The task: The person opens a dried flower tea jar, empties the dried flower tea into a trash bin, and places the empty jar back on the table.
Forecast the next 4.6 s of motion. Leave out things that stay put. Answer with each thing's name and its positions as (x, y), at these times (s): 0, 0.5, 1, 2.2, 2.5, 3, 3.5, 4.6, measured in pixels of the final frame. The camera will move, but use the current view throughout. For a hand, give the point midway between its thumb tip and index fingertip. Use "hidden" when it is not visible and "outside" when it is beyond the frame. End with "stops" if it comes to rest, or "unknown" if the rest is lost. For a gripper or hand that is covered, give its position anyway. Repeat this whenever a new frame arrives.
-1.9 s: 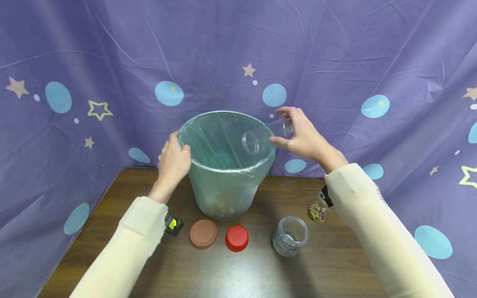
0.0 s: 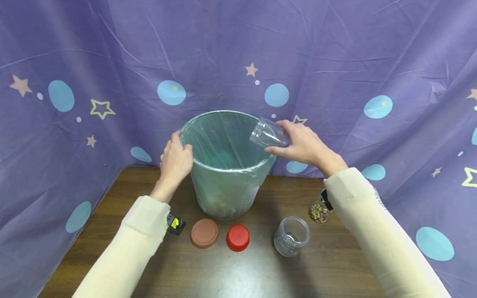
empty clear plastic jar: (274, 137) (283, 139) (291, 144) (299, 151) (299, 156) (298, 166) (296, 174) (293, 195)
right hand: (266, 138) (275, 137) (281, 138) (291, 149) (292, 154) (291, 162) (289, 170) (287, 190)

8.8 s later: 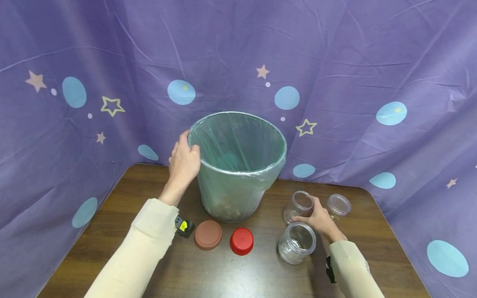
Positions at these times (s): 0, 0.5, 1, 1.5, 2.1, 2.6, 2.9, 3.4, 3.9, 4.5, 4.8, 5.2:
left hand: (185, 137) (186, 137) (185, 137) (185, 135) (180, 139) (179, 160) (182, 174) (192, 191) (210, 206) (239, 219) (250, 217) (259, 212)
right hand: (295, 207) (295, 206) (297, 202) (296, 197) (296, 193) (295, 191) (293, 192) (295, 193) (300, 192) (309, 194) (312, 193) (319, 192)

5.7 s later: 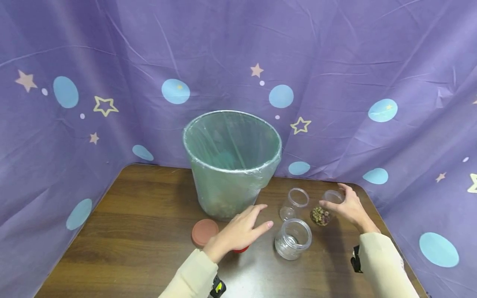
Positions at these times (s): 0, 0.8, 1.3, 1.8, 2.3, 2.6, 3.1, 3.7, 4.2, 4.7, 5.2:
clear jar of dried flower tea: (325, 210) (326, 209) (327, 210) (328, 211) (331, 206) (336, 203) (329, 192) (305, 190) (285, 200) (276, 207) (273, 215)
clear screw lid: (333, 199) (332, 200) (333, 200) (334, 202) (334, 193) (337, 191) (326, 178) (296, 183) (271, 196) (263, 203) (258, 211)
left hand: (264, 213) (266, 211) (265, 211) (260, 213) (254, 216) (253, 218) (254, 220) (256, 212) stops
right hand: (325, 193) (321, 210) (321, 212) (321, 214) (326, 209) (330, 205) (322, 194) (296, 194) (277, 202) (270, 208) (265, 215)

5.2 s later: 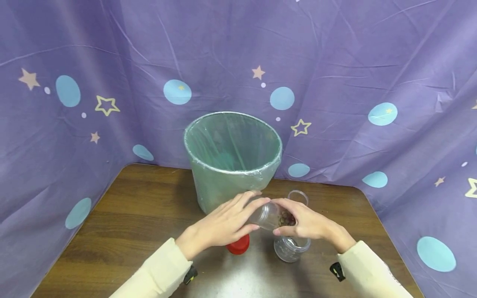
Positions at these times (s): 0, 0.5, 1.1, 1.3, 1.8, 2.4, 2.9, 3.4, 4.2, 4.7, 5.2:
clear jar of dried flower tea: (273, 216) (268, 224) (261, 237) (260, 238) (260, 237) (260, 232) (265, 228) (268, 228) (267, 230) stops
clear screw lid: (259, 212) (256, 221) (249, 235) (248, 236) (247, 232) (248, 224) (251, 223) (253, 225) (251, 226) (251, 220) (250, 219)
left hand: (259, 214) (257, 221) (250, 231) (247, 233) (245, 231) (246, 221) (251, 226) (252, 226) (251, 229) (252, 221) (250, 215)
right hand: (265, 216) (259, 227) (252, 242) (250, 245) (250, 245) (250, 238) (257, 230) (259, 232) (257, 235) (257, 231) (256, 230)

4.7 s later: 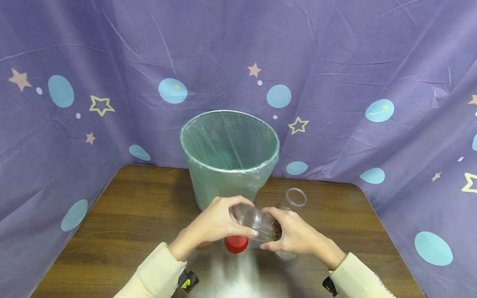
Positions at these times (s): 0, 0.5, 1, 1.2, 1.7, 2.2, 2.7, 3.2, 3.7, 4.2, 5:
left hand: (251, 220) (248, 214) (244, 216) (244, 213) (250, 227) (249, 226) (251, 221) (250, 214) (248, 208) (251, 225) (251, 224)

